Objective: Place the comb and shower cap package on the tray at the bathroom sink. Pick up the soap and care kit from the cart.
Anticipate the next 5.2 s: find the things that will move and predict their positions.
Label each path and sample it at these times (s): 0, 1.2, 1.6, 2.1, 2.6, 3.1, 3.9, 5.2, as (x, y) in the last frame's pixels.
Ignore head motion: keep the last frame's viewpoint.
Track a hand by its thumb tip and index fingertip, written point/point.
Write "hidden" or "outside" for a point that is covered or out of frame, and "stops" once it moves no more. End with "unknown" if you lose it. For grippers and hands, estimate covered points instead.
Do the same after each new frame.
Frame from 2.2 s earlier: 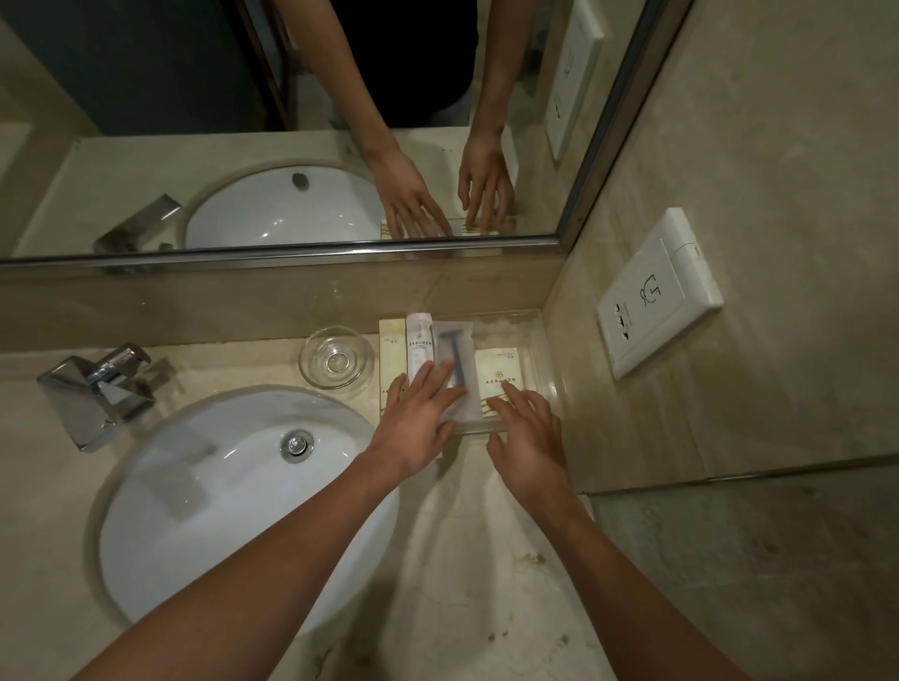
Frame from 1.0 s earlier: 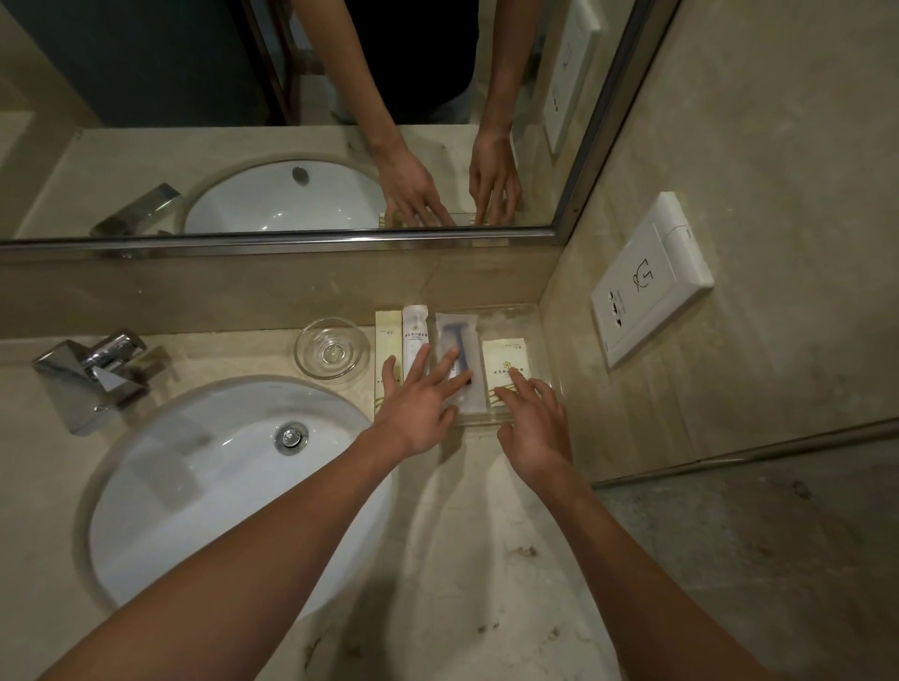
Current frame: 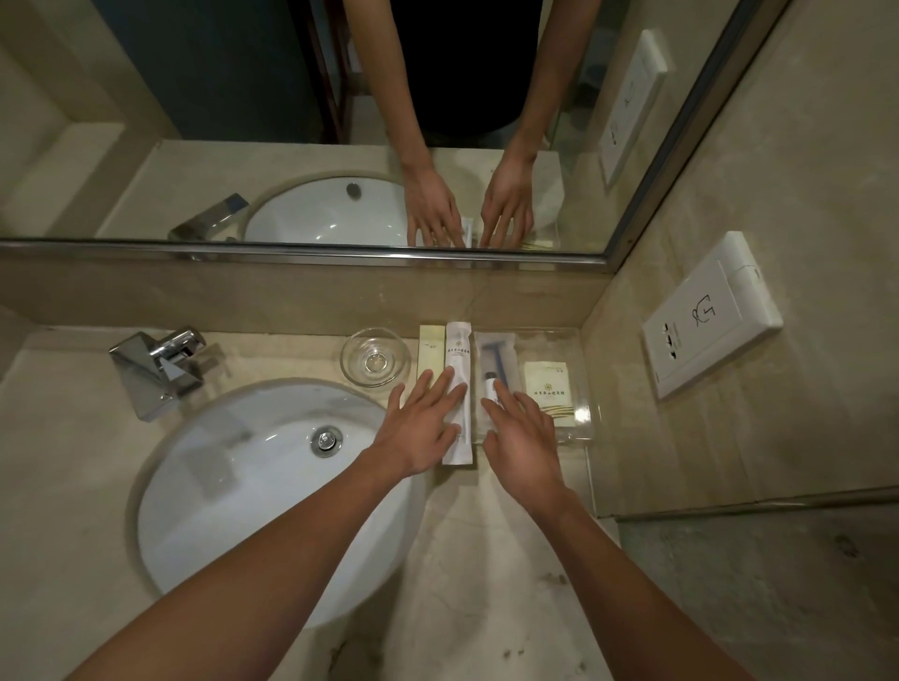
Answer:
left hand: (455, 423)/(460, 381) (439, 412)/(439, 368) (435, 413)/(441, 368) (435, 414)/(446, 368) (470, 429)/(487, 383) (481, 443)/(500, 395) (436, 508)/(466, 459) unknown
right hand: (497, 434)/(485, 401) (455, 428)/(458, 395) (455, 430)/(459, 400) (456, 424)/(460, 395) (535, 424)/(536, 396) (543, 452)/(539, 414) (513, 532)/(527, 484) unknown

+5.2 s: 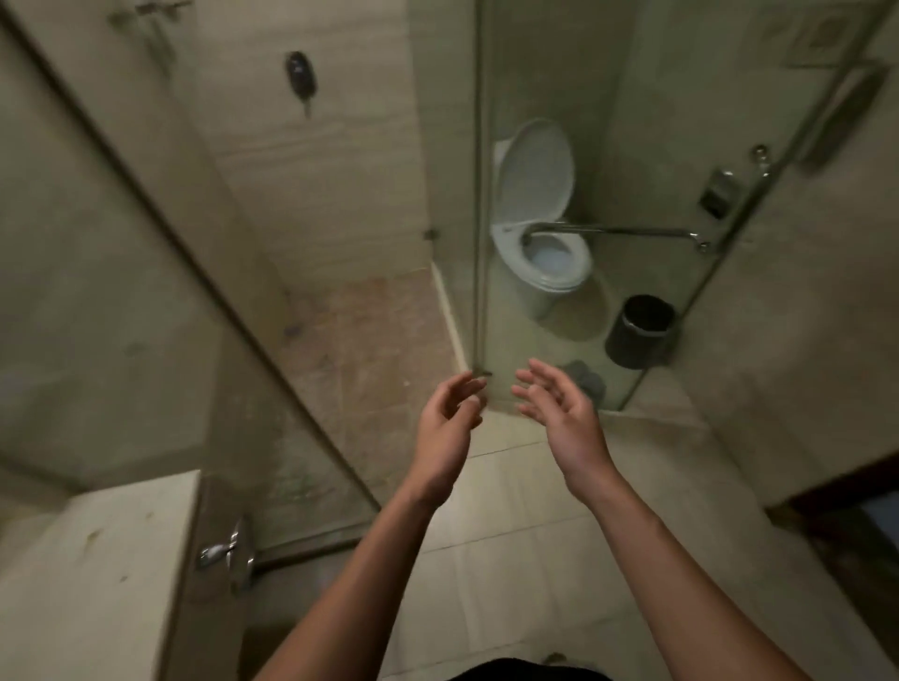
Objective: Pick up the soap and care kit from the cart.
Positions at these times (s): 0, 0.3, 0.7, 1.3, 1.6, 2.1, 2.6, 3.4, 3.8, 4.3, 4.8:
left hand: (485, 399)/(484, 374) (695, 381)/(695, 358) outside outside outside outside outside outside outside outside outside
right hand: (539, 387)/(537, 363) (777, 396)/(771, 373) outside outside outside outside outside outside outside outside outside

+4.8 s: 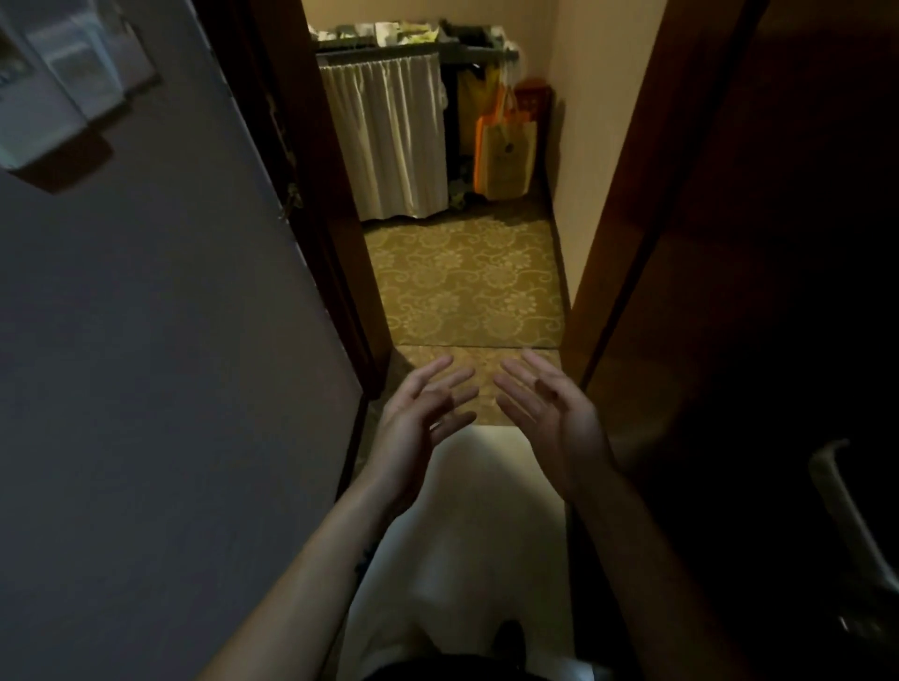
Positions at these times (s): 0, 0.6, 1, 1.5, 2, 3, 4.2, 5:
left hand: (445, 379)/(450, 353) (436, 192)/(440, 187) (424, 136)/(427, 126) (426, 78)/(424, 75) (408, 64)/(408, 59) (362, 18)/(360, 17) (322, 30)/(324, 30) (333, 36)/(327, 45)
right hand: (530, 363)/(516, 345) (486, 191)/(479, 186) (474, 129)/(467, 124) (467, 67)/(459, 66) (438, 52)/(431, 52) (380, 6)/(374, 8) (334, 26)/(331, 25) (340, 35)/(338, 36)

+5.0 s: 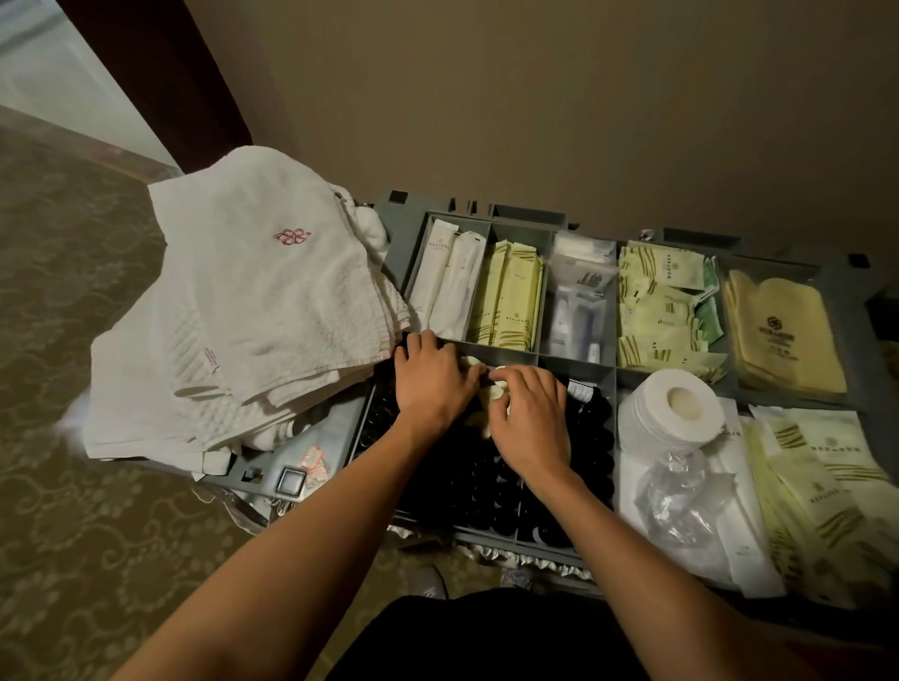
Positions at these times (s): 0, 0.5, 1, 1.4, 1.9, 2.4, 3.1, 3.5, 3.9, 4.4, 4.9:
small round wrapped soap: hidden hidden (473, 369) (482, 355) (542, 329) (569, 317) (552, 301) (554, 296) (583, 306) (668, 434) outside
translucent care kit packet: (583, 250) (583, 250) (583, 250) (583, 250) (583, 250) (583, 250) (583, 250) (595, 263) (639, 294) (742, 477) outside
left hand: (479, 361)/(448, 361) (486, 366)/(449, 371) (492, 377)/(457, 367) (497, 369)/(471, 349) (557, 344)/(539, 318) (587, 334)/(569, 304) (567, 314)/(545, 287) (569, 311)/(551, 284) (601, 324)/(584, 290) (674, 475)/(681, 431) outside
right hand: (503, 399)/(495, 379) (502, 399)/(496, 380) (505, 396)/(496, 378) (525, 375)/(516, 353) (593, 313)/(579, 296) (631, 309)/(617, 299) (595, 299)/(585, 286) (621, 276)/(624, 266) (643, 315)/(666, 321) (711, 526)/(741, 571) outside

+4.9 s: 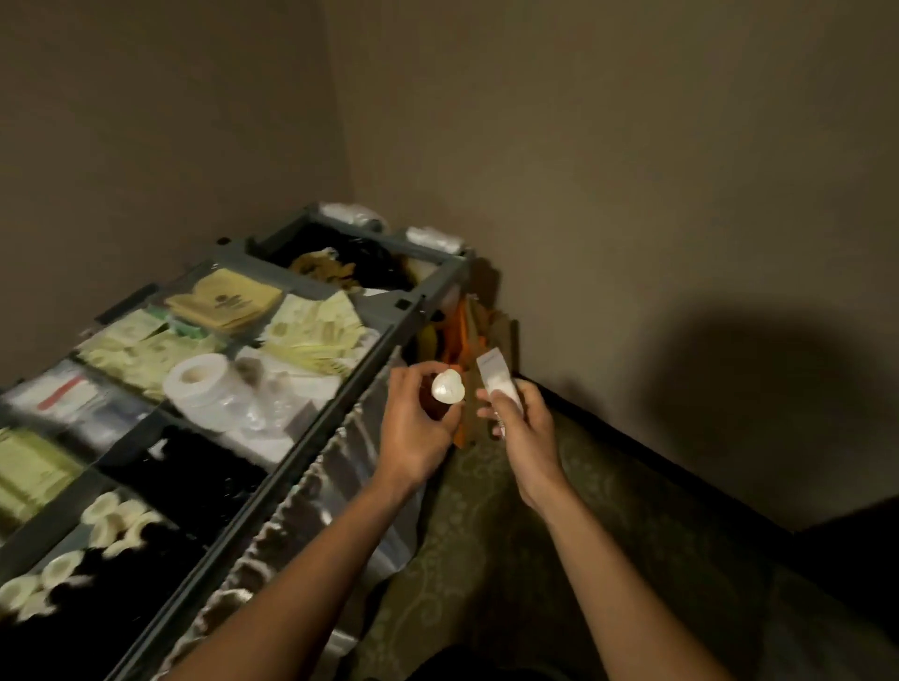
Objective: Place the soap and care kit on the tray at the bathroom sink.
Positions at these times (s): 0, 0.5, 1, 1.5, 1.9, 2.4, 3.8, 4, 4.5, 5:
small round wrapped soap: (448, 388) (839, 441) outside outside outside hidden hidden hidden hidden hidden
translucent care kit packet: (499, 382) (890, 473) outside outside outside hidden hidden hidden hidden hidden
left hand: (461, 407)/(446, 375) (851, 472)/(866, 437) outside outside outside unknown
right hand: (488, 393)/(491, 381) outside/(889, 471) outside outside outside unknown

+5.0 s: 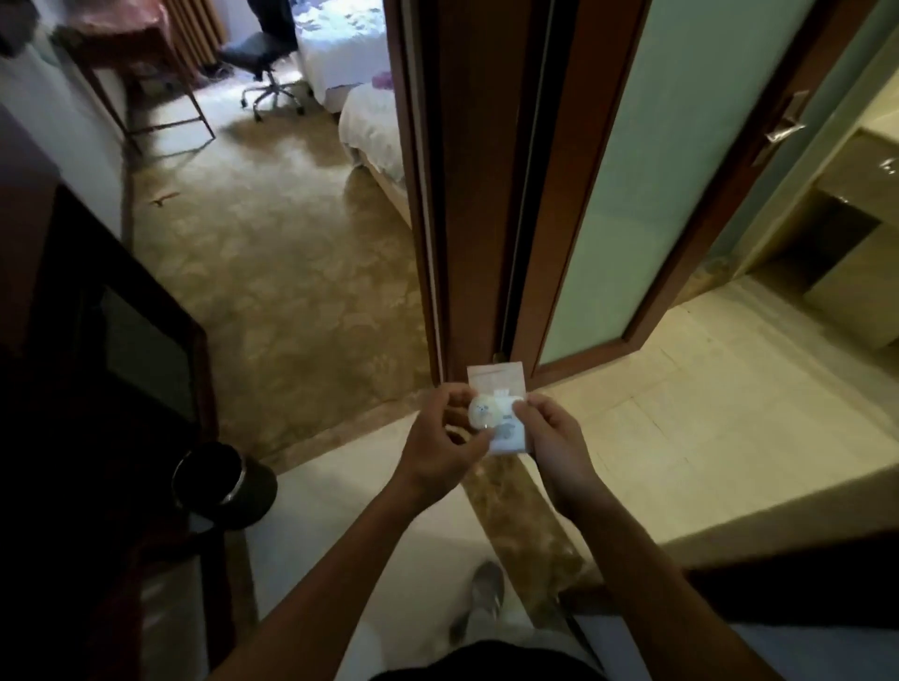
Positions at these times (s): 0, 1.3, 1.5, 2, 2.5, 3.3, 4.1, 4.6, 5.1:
small round wrapped soap: (486, 411) (737, 200) (794, 196) outside outside outside outside outside outside
translucent care kit packet: (500, 409) (770, 217) (832, 215) outside outside outside outside outside outside
left hand: (494, 436)/(477, 401) (740, 209)/(745, 189) (796, 205)/(798, 188) outside outside outside outside outside outside
right hand: (516, 407)/(507, 409) (781, 215)/(788, 212) (840, 213)/(844, 213) outside outside outside outside outside outside

